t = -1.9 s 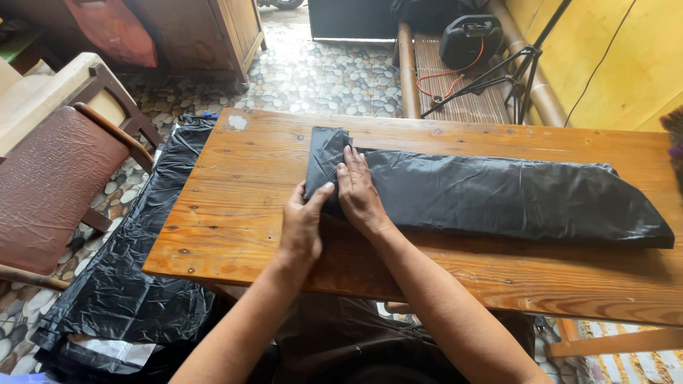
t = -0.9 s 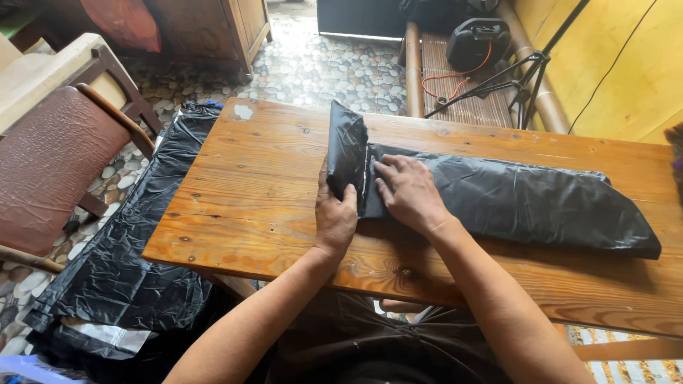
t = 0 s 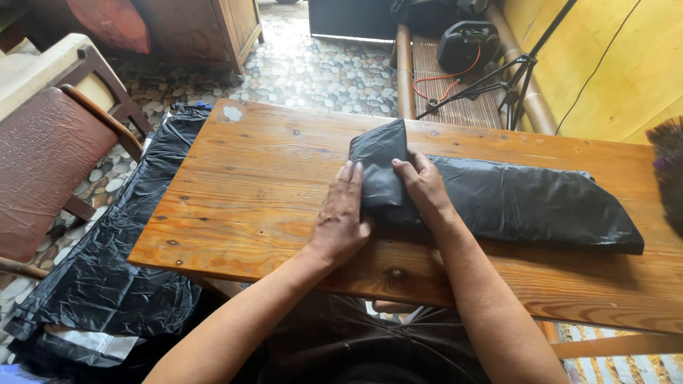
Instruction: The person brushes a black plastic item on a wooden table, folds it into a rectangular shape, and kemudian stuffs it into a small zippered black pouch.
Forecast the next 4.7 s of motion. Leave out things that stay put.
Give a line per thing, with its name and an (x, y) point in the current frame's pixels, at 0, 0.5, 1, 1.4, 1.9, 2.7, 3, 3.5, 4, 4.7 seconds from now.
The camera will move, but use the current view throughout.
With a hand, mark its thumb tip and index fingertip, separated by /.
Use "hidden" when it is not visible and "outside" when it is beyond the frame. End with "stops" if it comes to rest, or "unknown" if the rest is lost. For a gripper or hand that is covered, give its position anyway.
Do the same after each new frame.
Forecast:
left hand: (363, 219)/(363, 166) (350, 222)/(364, 185) (375, 192)/(379, 172) (393, 187)/(391, 163) (393, 183)/(390, 161) (400, 226)/(381, 170) (374, 217)/(367, 167) (369, 218)/(366, 175) (350, 219)/(356, 184) (359, 208)/(368, 189)
right hand: (383, 155)/(392, 142) (400, 174)/(394, 139) (399, 176)/(392, 152) (409, 162)/(412, 134) (400, 164)/(401, 148) (421, 192)/(422, 179) (421, 192)/(421, 180) (410, 202)/(405, 166) (407, 204)/(394, 182) (414, 202)/(400, 188)

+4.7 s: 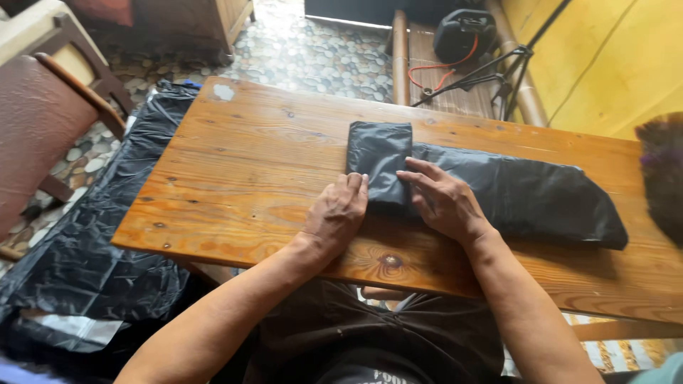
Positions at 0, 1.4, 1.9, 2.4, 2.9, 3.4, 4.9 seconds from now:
left hand: (356, 197)/(366, 178) (406, 168)/(403, 148) (431, 180)/(417, 152) (437, 187)/(416, 154) unknown
right hand: (412, 193)/(398, 178) (477, 180)/(483, 161) (501, 176)/(505, 163) (531, 182)/(540, 170) (529, 181)/(539, 170) (536, 173)/(541, 165) (390, 210)/(392, 162)

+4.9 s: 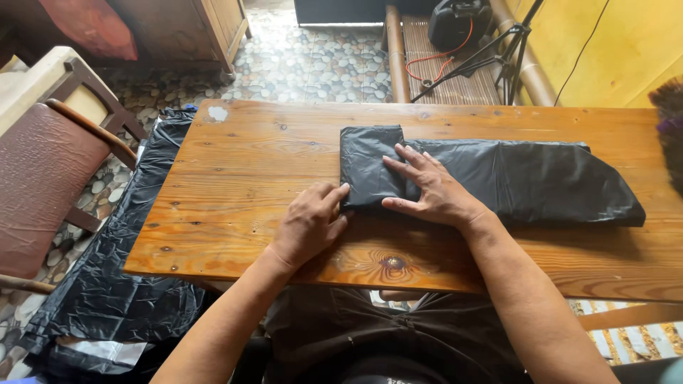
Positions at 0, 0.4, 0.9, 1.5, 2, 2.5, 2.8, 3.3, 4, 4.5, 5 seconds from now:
folded black plastic raincoat: (482, 180) (484, 181) (481, 181) (474, 177) (468, 180) (470, 178) (467, 179) (465, 178) (470, 174) (457, 169) (414, 170)
left hand: (346, 218)/(349, 188) (361, 184)/(353, 177) (396, 159)/(386, 142) (398, 174)/(396, 146) (404, 171)/(418, 155) (437, 189)/(422, 157) (438, 188)/(422, 157) (437, 188)/(421, 157) (436, 184)/(420, 155) (434, 183)/(419, 146) (425, 185)/(398, 154)
right hand: (385, 209)/(383, 160) (386, 193)/(383, 163) (395, 178)/(400, 150) (437, 172)/(436, 151) (499, 163)/(500, 146) (534, 153)/(542, 137) (531, 159)/(540, 148) (565, 185)/(548, 196) (533, 185)/(543, 189) (497, 188)/(517, 166) (448, 191)/(437, 150)

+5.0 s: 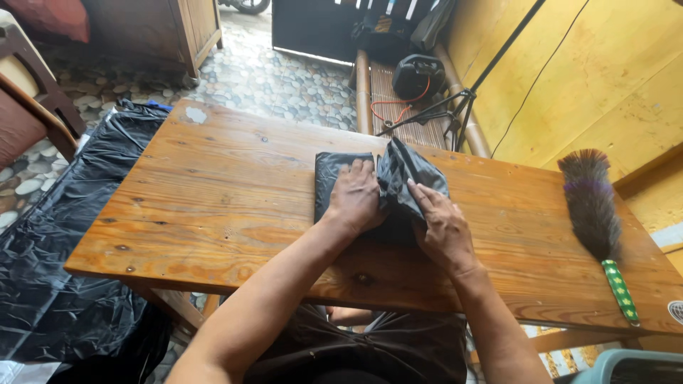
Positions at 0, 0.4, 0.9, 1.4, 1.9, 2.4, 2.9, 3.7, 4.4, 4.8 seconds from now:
left hand: (394, 210)/(372, 179) (352, 232)/(360, 182) (351, 220)/(357, 173) (353, 224)/(363, 177) (356, 228)/(373, 186) (361, 240)/(373, 195) (356, 230)/(369, 184) (361, 237)/(375, 194) (382, 224)/(374, 203) (374, 208)/(371, 183)
right hand: (413, 217)/(407, 179) (414, 220)/(403, 185) (409, 231)/(379, 204) (395, 227)/(370, 210) (395, 230)/(370, 218) (394, 237)/(375, 216) (393, 228)/(374, 200) (395, 232)/(384, 196) (386, 187)/(388, 167) (375, 195)/(374, 175)

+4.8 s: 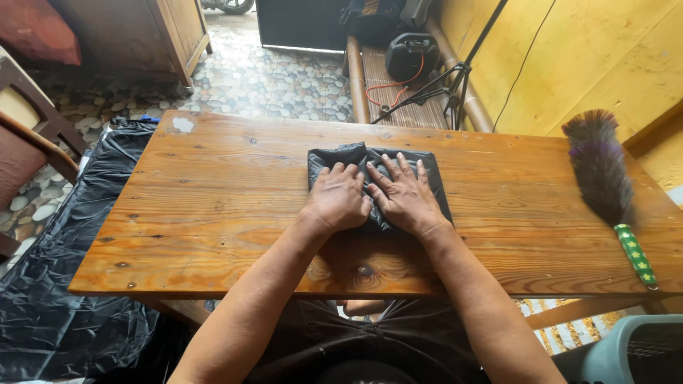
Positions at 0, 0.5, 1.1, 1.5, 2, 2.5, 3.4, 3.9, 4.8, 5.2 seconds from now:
folded black plastic raincoat: (376, 186) (378, 188) (377, 185) (368, 178) (343, 178) (345, 178) (386, 163) (396, 168) (399, 181) (404, 188)
left hand: (368, 201)/(363, 175) (373, 207)/(367, 183) (375, 207)/(365, 184) (367, 193)/(360, 180) (329, 141)/(326, 142) (334, 148)/(322, 157) (361, 149)/(354, 170) (378, 165)/(356, 178) (391, 184)/(363, 179) (391, 193)/(365, 184)
right hand: (367, 188)/(366, 167) (418, 182)/(441, 169) (428, 186)/(440, 173) (365, 208)/(386, 175) (348, 226)/(333, 185) (348, 234)/(333, 190) (379, 175)/(391, 179) (412, 138)/(418, 145) (421, 132)/(430, 130) (415, 128)/(428, 159)

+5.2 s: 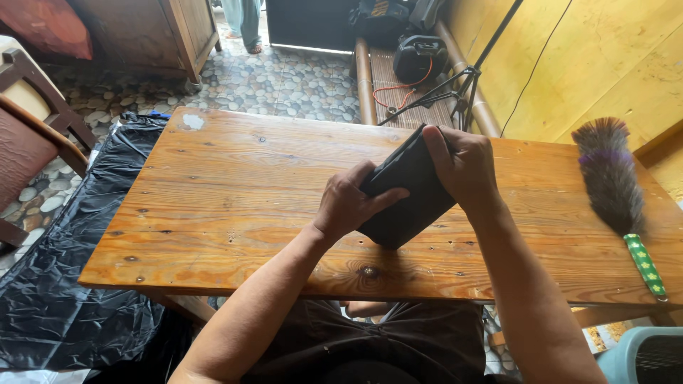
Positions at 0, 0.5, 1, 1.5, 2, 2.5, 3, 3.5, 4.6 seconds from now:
folded black plastic raincoat: (413, 189) (413, 216) (405, 195) (391, 205) (390, 205) (394, 210) (394, 211) (398, 206) (404, 203)
left hand: (401, 193)/(374, 184) (406, 186)/(387, 188) (394, 155)/(380, 165) (370, 151)/(366, 165) (365, 154)/(360, 168) (396, 178)/(383, 162) (388, 181)/(379, 167) (390, 163)/(387, 170) (385, 176)/(396, 162)
right hand: (427, 129)/(439, 160) (394, 172)/(403, 162) (430, 143)/(439, 170) (408, 147)/(410, 174) (391, 163)/(401, 181) (390, 167)/(398, 183) (388, 167)/(400, 184) (410, 162)/(418, 173) (415, 171)/(409, 162)

